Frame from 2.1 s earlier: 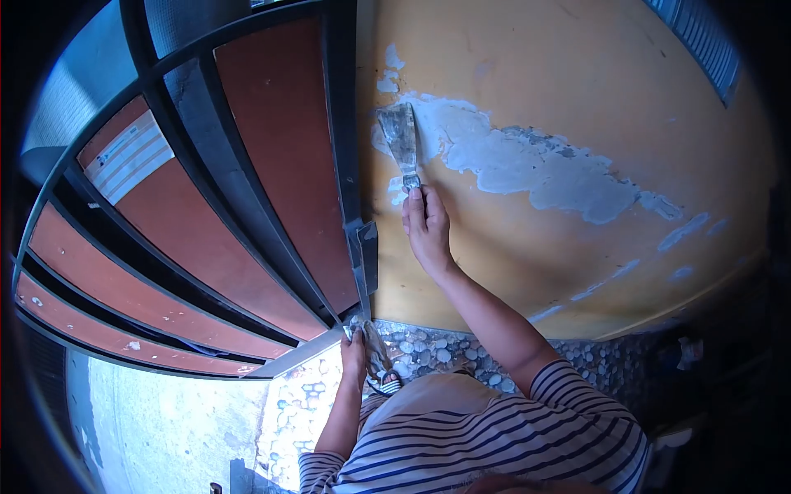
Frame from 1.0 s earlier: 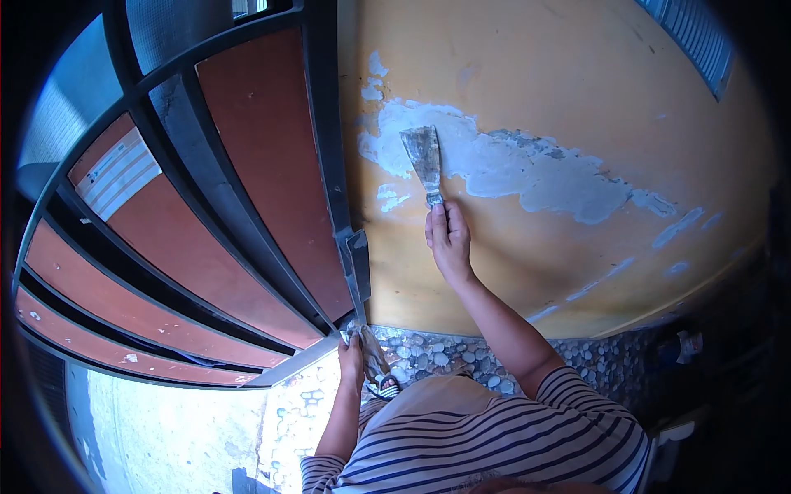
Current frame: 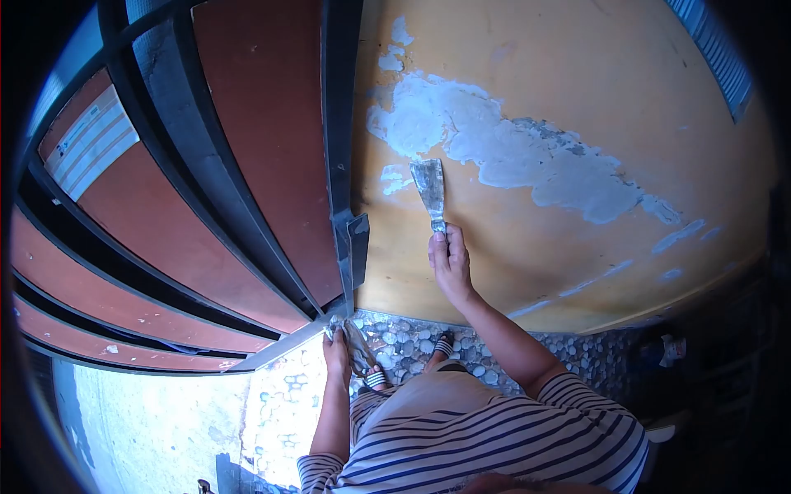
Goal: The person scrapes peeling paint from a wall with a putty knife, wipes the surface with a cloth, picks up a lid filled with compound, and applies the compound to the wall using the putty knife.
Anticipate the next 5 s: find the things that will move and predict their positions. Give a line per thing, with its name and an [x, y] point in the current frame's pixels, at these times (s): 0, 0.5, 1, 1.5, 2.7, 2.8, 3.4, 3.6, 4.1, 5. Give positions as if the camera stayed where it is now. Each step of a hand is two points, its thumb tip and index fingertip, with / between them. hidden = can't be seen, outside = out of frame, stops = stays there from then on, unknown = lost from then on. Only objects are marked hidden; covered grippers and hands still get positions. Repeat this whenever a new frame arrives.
metal putty knife: [434, 201] [411, 180] [402, 162] [409, 156] [445, 162] [446, 145] [512, 231] [515, 237] [497, 222] [484, 191]
crumpled beige cloth: [353, 340] [352, 339] [346, 336] [348, 333] [352, 337] [355, 338] [373, 333] [384, 327] [391, 344] [402, 344]
left hand: [338, 327]/[341, 323] [336, 326]/[339, 321] [330, 325]/[333, 320] [332, 322]/[332, 317] [335, 325]/[336, 321] [339, 322]/[340, 319] [362, 316]/[363, 313] [371, 310]/[372, 309] [375, 328]/[377, 325] [387, 331]/[388, 327]
right hand: [435, 234]/[434, 234] [421, 214]/[420, 220] [409, 201]/[408, 209] [416, 198]/[412, 207] [450, 198]/[442, 206] [451, 188]/[446, 197] [514, 265]/[511, 266] [523, 267]/[519, 269] [504, 248]/[505, 249] [500, 223]/[503, 223]

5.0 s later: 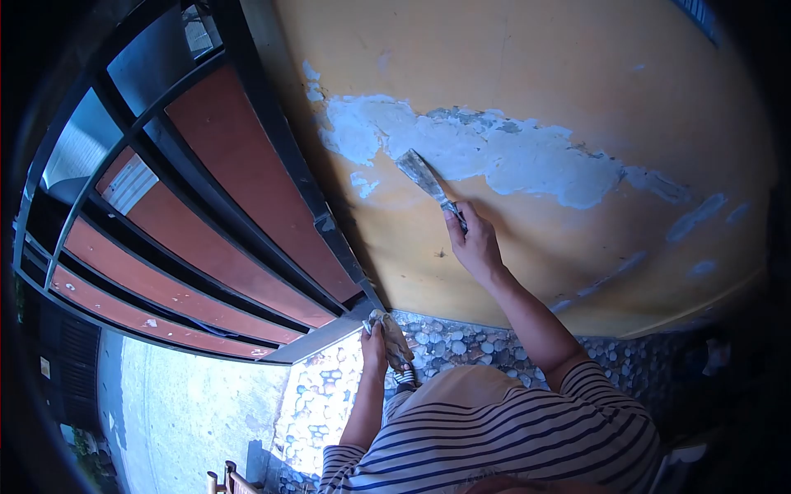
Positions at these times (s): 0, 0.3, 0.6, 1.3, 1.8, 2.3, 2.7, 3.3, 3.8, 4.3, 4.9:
metal putty knife: [430, 185] [440, 191] [437, 191] [524, 224] [516, 215] [516, 209] [513, 207] [522, 217] [513, 205] [508, 206] [523, 219]
crumpled beige cloth: [392, 335] [391, 333] [398, 331] [423, 330] [427, 330] [425, 332] [424, 333] [426, 330] [432, 329] stops
left hand: [377, 321]/[380, 318] [376, 320]/[379, 317] [382, 317]/[385, 313] [414, 311]/[416, 309] [418, 312]/[420, 310] [415, 313]/[419, 312] [415, 315]/[418, 312] [417, 311]/[419, 309] [423, 309]/[425, 308] [425, 309]/[426, 307] [429, 307]/[432, 305]
right hand: [448, 214]/[456, 214] [454, 218]/[461, 218] [457, 218]/[461, 220] [537, 252]/[539, 251] [533, 240]/[535, 242] [533, 233]/[535, 236] [531, 232]/[534, 234] [535, 239]/[537, 242] [533, 231]/[536, 233] [528, 233]/[531, 230] [537, 242]/[540, 242]

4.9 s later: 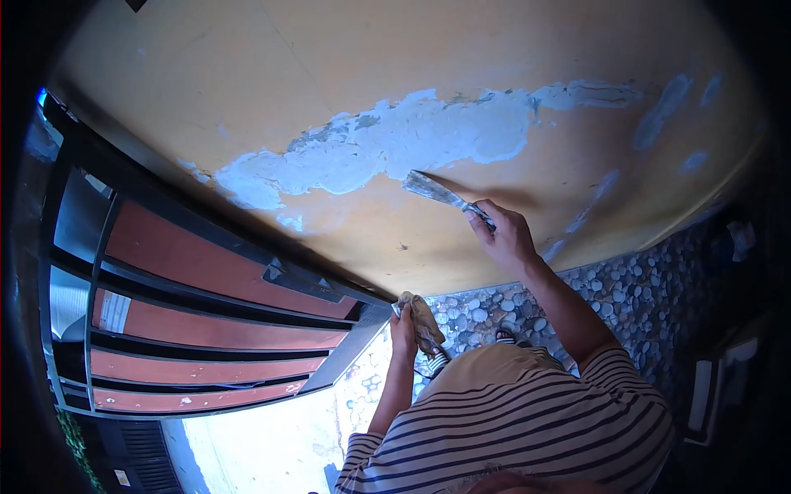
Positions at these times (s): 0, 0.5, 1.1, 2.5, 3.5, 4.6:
metal putty knife: [445, 196] [446, 203] [404, 196] [464, 254] [578, 317] [660, 341]
crumpled beige cloth: [421, 320] [421, 324] [413, 330] [418, 331] [495, 323] [638, 295]
left hand: [406, 304]/[409, 301] [406, 308]/[409, 305] [398, 316]/[402, 312] [406, 312]/[409, 309] [497, 303]/[500, 297] [645, 281]/[643, 280]
right hand: [468, 215]/[474, 212] [467, 222]/[474, 224] [419, 222]/[427, 229] [471, 275]/[481, 279] [564, 337]/[564, 342] [652, 354]/[654, 351]

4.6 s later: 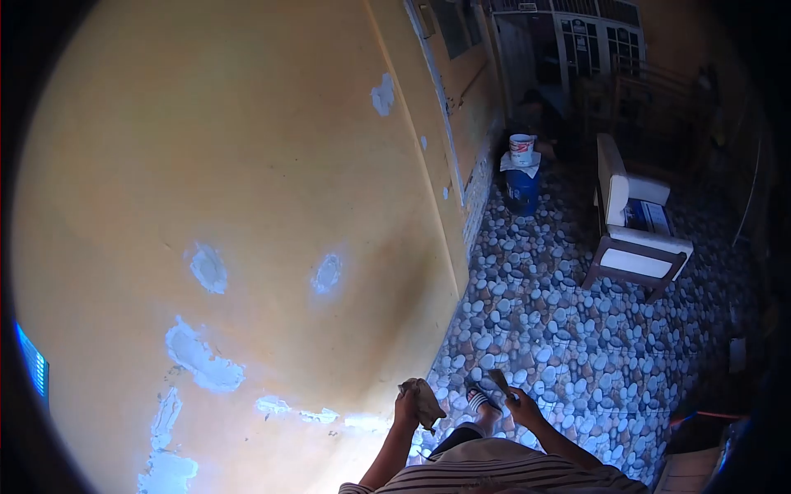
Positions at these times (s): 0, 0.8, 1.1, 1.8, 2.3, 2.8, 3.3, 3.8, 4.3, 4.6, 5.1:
metal putty knife: [503, 384] [458, 256] [443, 220] [450, 171] [438, 143] [406, 130] [405, 126] [404, 124] [405, 124] [404, 113] [407, 115]
crumpled beige cloth: [424, 401] [425, 313] [428, 298] [448, 271] [451, 263] [450, 292] [446, 296] [453, 281] [459, 274] stops
left hand: [414, 389]/[418, 385] [413, 302]/[414, 300] [412, 292]/[416, 289] [435, 263]/[432, 265] [439, 258]/[437, 259] [435, 289]/[432, 290] [430, 295]/[427, 297] [437, 279]/[434, 282] [445, 271]/[442, 274] [444, 276]/[441, 279] [448, 273]/[445, 274]
right hand: [505, 403]/[510, 392] [470, 269]/[466, 261] [462, 230]/[452, 221] [470, 179]/[458, 173] [456, 153]/[446, 145] [421, 145]/[414, 132] [418, 140]/[411, 132] [417, 138]/[411, 127] [419, 138]/[411, 126] [417, 128]/[411, 115] [420, 129]/[413, 117]

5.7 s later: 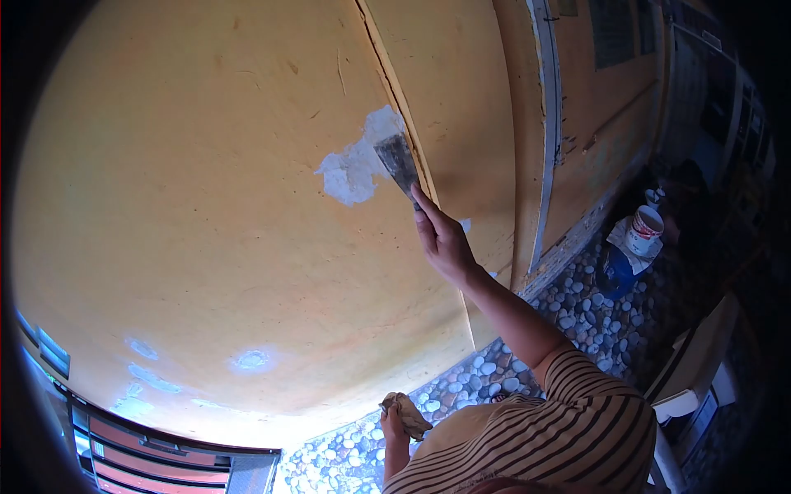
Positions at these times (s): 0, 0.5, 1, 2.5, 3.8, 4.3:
metal putty knife: [403, 173] [397, 148] [392, 145] [391, 236] hidden hidden
right hand: [416, 218]/[416, 186] [410, 198]/[409, 164] [405, 191]/[405, 156] [408, 271]/[411, 247] [363, 431]/[331, 404] [377, 443]/[365, 419]

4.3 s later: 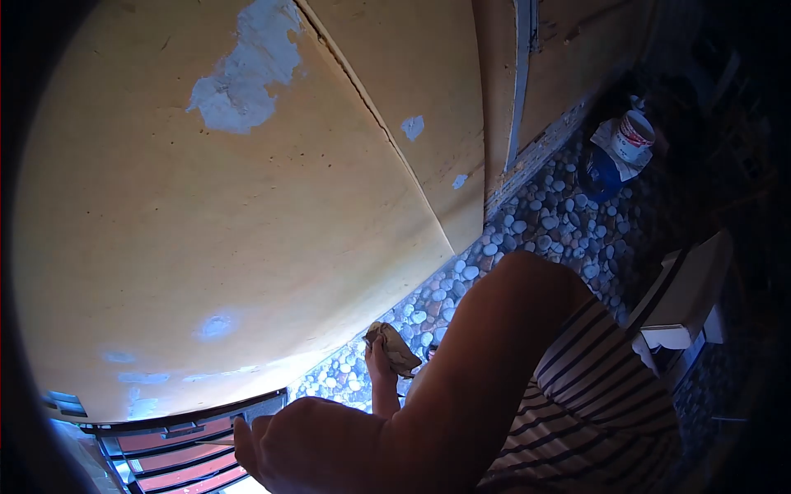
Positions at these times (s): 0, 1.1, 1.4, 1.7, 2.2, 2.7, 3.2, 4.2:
metal putty knife: hidden [264, 148] [257, 149] [245, 144] [329, 169] [338, 140] [434, 178] [418, 158]
left hand: [379, 337]/[381, 331] [368, 346]/[370, 341] [368, 344]/[371, 339] [368, 345]/[370, 340] [367, 348]/[369, 343] [369, 343]/[370, 337] [388, 349]/[387, 344] [383, 339]/[385, 333]
right hand: [312, 461]/[291, 435] [293, 189]/[303, 188] [285, 188]/[297, 189] [269, 182]/[285, 182] [343, 201]/[352, 203] [356, 176]/[361, 189] [441, 200]/[442, 212] [424, 182]/[426, 189]

